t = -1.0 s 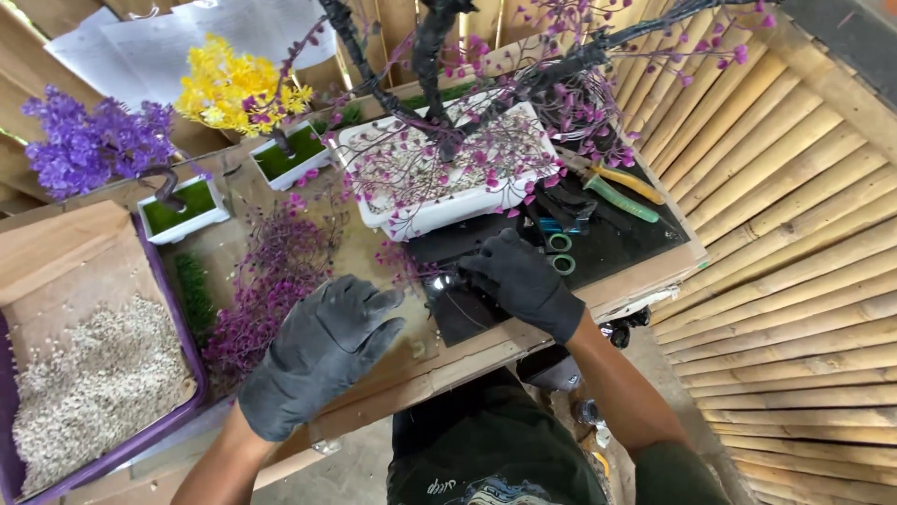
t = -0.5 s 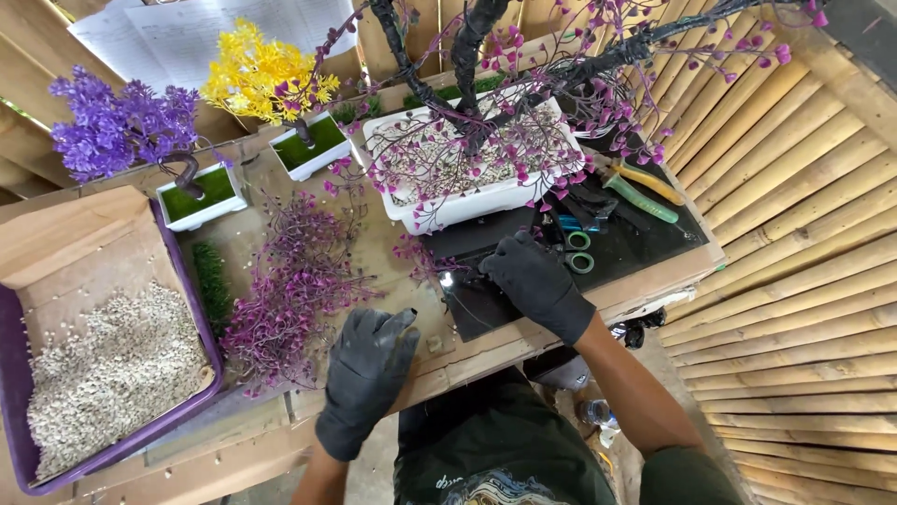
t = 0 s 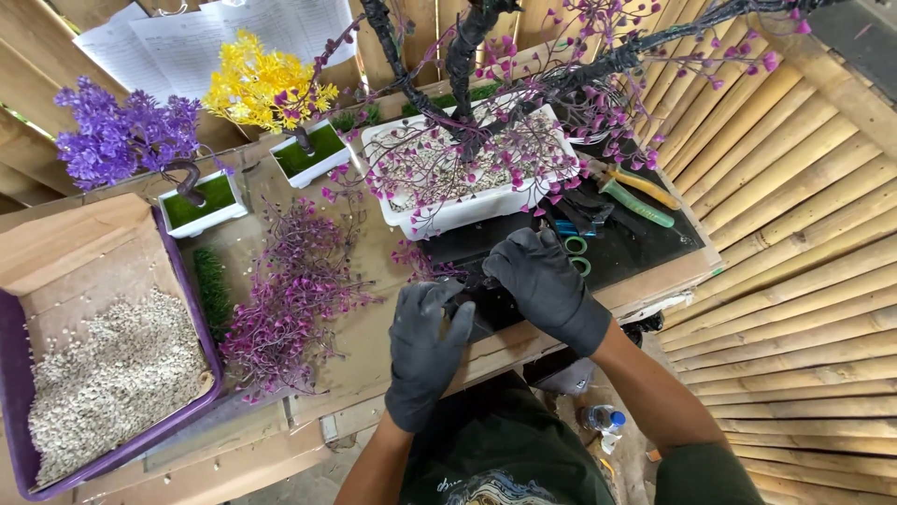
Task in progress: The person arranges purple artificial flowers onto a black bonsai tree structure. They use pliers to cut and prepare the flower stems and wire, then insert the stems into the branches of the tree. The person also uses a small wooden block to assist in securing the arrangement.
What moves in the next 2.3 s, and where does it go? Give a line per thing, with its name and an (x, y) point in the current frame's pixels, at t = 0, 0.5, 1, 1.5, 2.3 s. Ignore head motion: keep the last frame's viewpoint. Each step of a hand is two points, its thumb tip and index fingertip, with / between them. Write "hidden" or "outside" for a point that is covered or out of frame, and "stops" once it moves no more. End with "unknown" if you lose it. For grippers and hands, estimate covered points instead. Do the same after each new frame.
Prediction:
purple artificial flower sprig: (435, 267) (445, 271) (515, 301) (557, 301) (873, 27)
left hand: (468, 304)/(455, 284) (488, 286)/(467, 268) (460, 272)/(454, 259) (479, 276)/(472, 261) (593, 180)/(606, 142)
right hand: (544, 231)/(541, 241) (515, 260)/(502, 271) (494, 377)/(488, 368) (508, 302)/(513, 271) (712, 21)/(711, 32)

